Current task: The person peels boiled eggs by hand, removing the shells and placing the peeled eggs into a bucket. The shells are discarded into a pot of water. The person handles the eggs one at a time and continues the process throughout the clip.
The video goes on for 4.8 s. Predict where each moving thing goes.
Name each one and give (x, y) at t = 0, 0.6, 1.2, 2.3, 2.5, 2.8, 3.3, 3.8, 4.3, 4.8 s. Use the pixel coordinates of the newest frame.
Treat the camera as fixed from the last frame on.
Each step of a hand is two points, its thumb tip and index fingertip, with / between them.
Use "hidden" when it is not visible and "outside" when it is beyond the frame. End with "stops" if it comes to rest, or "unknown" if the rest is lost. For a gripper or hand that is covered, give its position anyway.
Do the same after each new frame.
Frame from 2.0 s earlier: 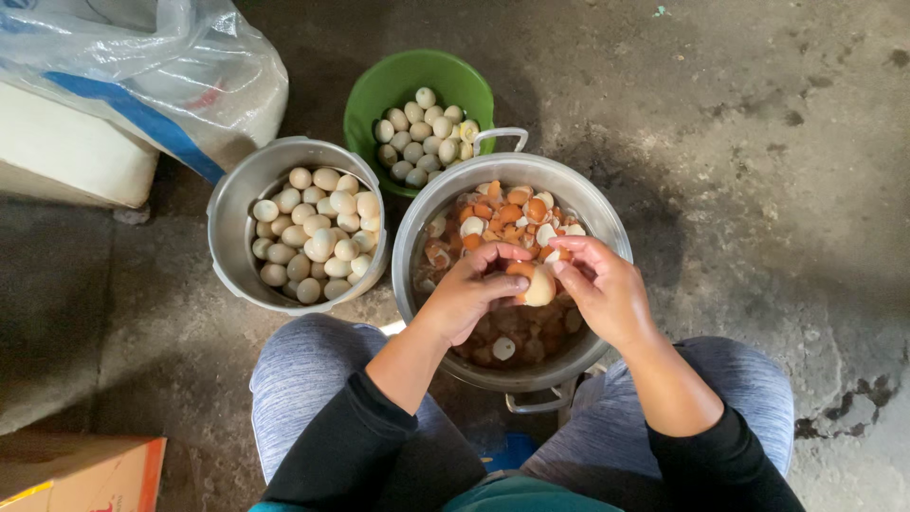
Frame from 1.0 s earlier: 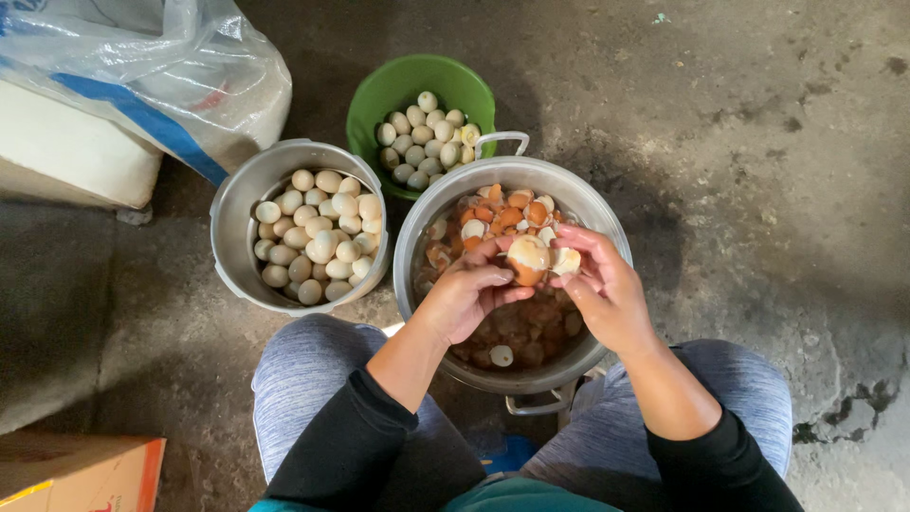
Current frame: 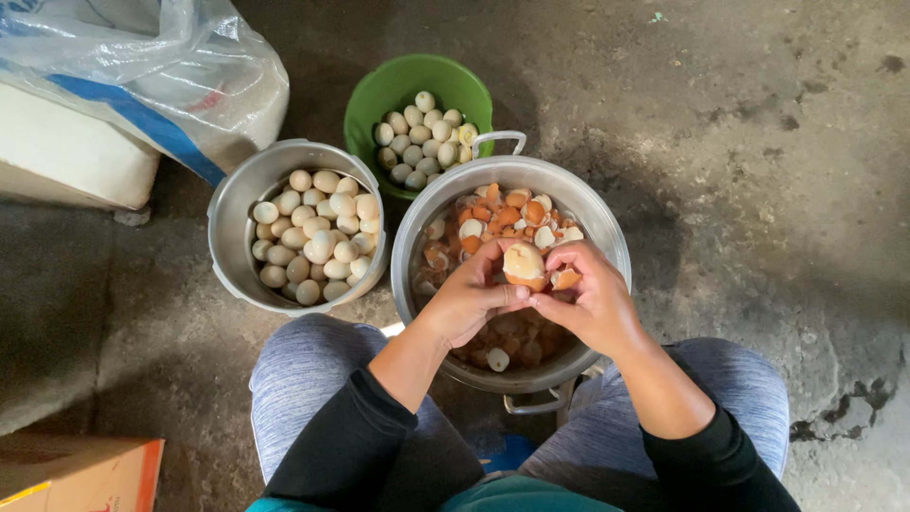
boiled egg: (523, 266) (507, 262) (509, 283) (401, 178) (387, 170) hidden hidden hidden hidden hidden
left hand: (524, 291)/(527, 248) (519, 277)/(518, 242) (502, 252)/(523, 271) (378, 157)/(403, 164) (362, 158)/(387, 165) (368, 140)/(385, 149) (412, 132)/(423, 134) (408, 230)/(424, 214) stops
right hand: (534, 298)/(550, 267) (535, 290)/(561, 281) (524, 298)/(529, 266) (578, 264)/(580, 258) (575, 260)/(583, 239) (539, 252)/(565, 220) (437, 321)/(439, 284) (554, 267)/(551, 264) (544, 316)/(547, 308) (505, 307)/(496, 303)

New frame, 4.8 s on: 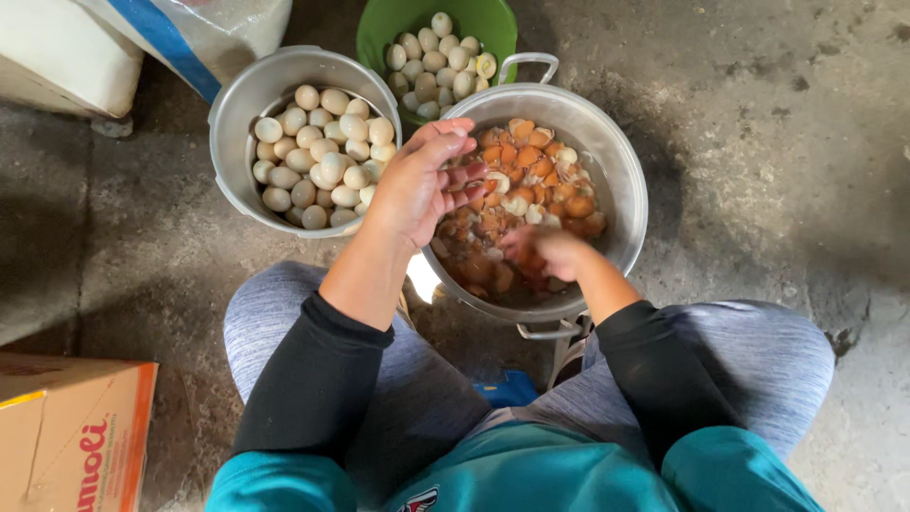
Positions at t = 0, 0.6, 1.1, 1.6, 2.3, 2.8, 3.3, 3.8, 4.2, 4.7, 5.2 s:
left hand: (455, 140)/(468, 127) (448, 145)/(456, 132) (457, 154)/(462, 142) (480, 164)/(483, 153) (559, 226)/(566, 168) (560, 215)/(580, 168) (564, 221)/(582, 171) (571, 215)/(585, 145) (566, 214)/(584, 155) (572, 216)/(574, 153) (568, 216)/(576, 158)
right hand: (519, 251)/(509, 247) (507, 278)/(509, 276) (516, 251)/(516, 244) (497, 294)/(501, 284) (573, 216)/(579, 187) (585, 208)/(587, 187) (591, 200)/(595, 183) (578, 208)/(578, 184) (575, 209)/(578, 183) (603, 187)/(590, 175) (579, 207)/(584, 169)

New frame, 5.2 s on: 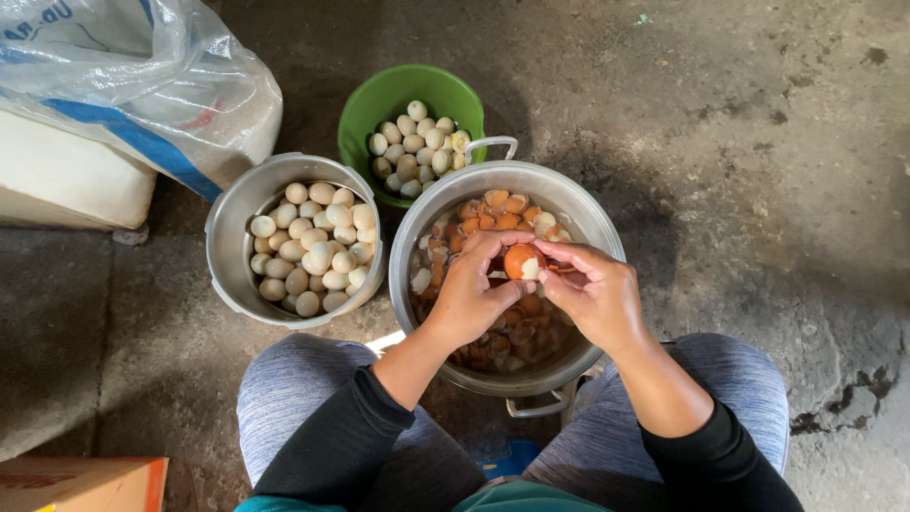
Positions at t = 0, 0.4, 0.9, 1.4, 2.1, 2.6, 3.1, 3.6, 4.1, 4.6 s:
boiled egg: (522, 262) (527, 266) (528, 264) (526, 256) (529, 255) (518, 260) (524, 265) (523, 266) (493, 245) (418, 229)
left hand: (533, 289)/(530, 236) (529, 279)/(526, 238) (532, 283)/(527, 243) (512, 264)/(522, 233) (506, 254)/(522, 231) (534, 289)/(531, 243) (536, 293)/(531, 245) (528, 294)/(528, 245) (499, 251)/(499, 231) (398, 216)/(410, 208)
right hand: (545, 276)/(544, 241) (562, 248)/(558, 233) (551, 258)/(550, 235) (574, 238)/(565, 227) (554, 265)/(547, 229) (547, 271)/(541, 239) (540, 279)/(541, 239) (552, 279)/(547, 248) (582, 260)/(582, 239) (531, 266)/(533, 260)

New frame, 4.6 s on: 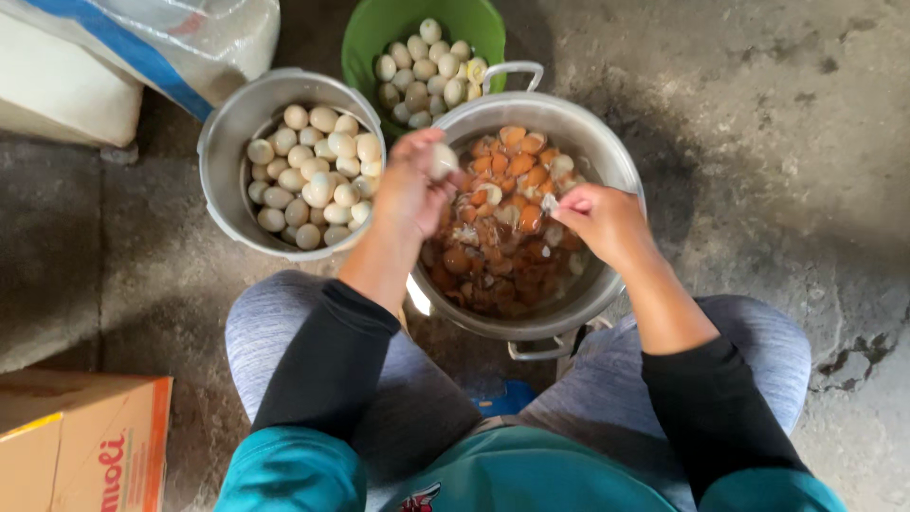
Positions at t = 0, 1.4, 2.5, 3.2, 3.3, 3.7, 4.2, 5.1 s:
left hand: (419, 147)/(433, 139) (536, 218)/(537, 199) (538, 236)/(529, 186) (549, 236)/(556, 170) (551, 234)/(563, 170) (549, 234)/(561, 174) (555, 234)/(560, 171) (564, 238)/(560, 172)
right hand: (558, 212)/(560, 206) (493, 307)/(493, 286) (534, 246)/(527, 245) (548, 234)/(558, 199) (550, 233)/(562, 204) (553, 236)/(569, 218) (553, 234)/(568, 220) (563, 232)/(580, 210)

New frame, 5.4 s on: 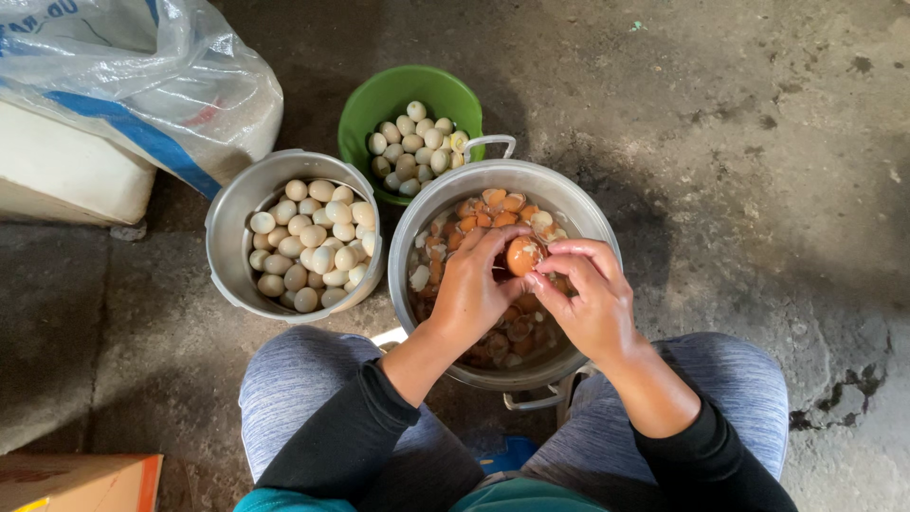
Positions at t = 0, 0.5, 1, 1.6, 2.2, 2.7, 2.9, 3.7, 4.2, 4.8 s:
boiled egg: (523, 256) (522, 257) (528, 259) (526, 256) (530, 255) (531, 256) (528, 253) (523, 261) (501, 252) (468, 293)
left hand: (532, 285)/(525, 229) (538, 289)/(525, 232) (541, 287)/(528, 233) (534, 273)/(530, 237) (527, 268)/(522, 236) (513, 251)/(525, 230) (535, 277)/(526, 231) (529, 288)/(527, 244) (493, 242)/(505, 233) (463, 273)/(469, 275)
right hand: (530, 277)/(544, 266) (556, 259)/(565, 243) (547, 274)/(544, 241) (547, 280)/(540, 236) (547, 277)/(544, 237) (559, 263)/(555, 239) (547, 273)/(546, 235) (555, 271)/(547, 242) (594, 253)/(592, 234) (547, 279)/(556, 286)

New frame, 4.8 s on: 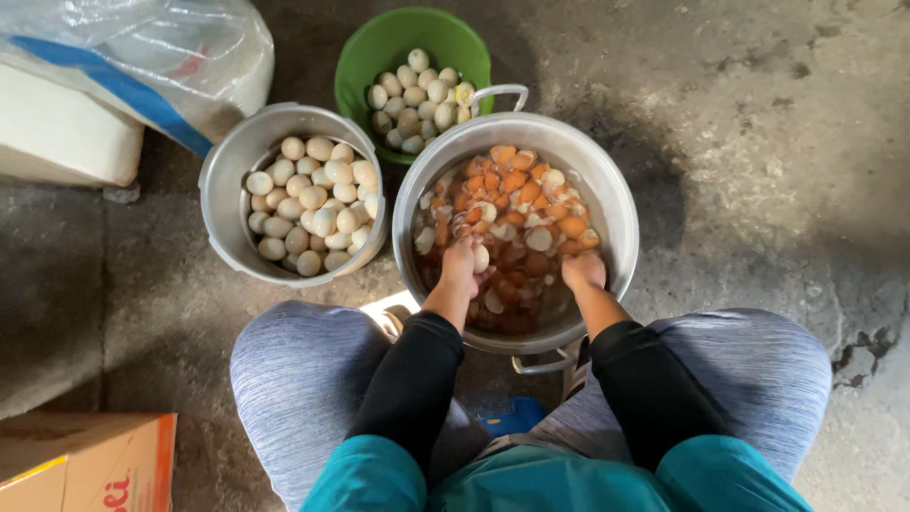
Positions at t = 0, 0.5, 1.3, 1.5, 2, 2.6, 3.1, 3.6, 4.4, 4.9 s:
left hand: (472, 237)/(479, 239) (476, 234)/(485, 240) (377, 198)/(414, 186) (449, 195)/(464, 195) (458, 197)/(466, 198) (461, 200)/(469, 201) (499, 215)/(500, 207) (533, 240)/(545, 206) stops
right hand: (560, 244)/(569, 251) (544, 252)/(538, 247) (525, 281)/(534, 256) (519, 269)/(524, 246) (505, 314)/(505, 303) (493, 307)/(506, 270) (518, 254)/(528, 241) (545, 261)/(557, 229) (546, 253)/(557, 224) (544, 249)/(558, 225)

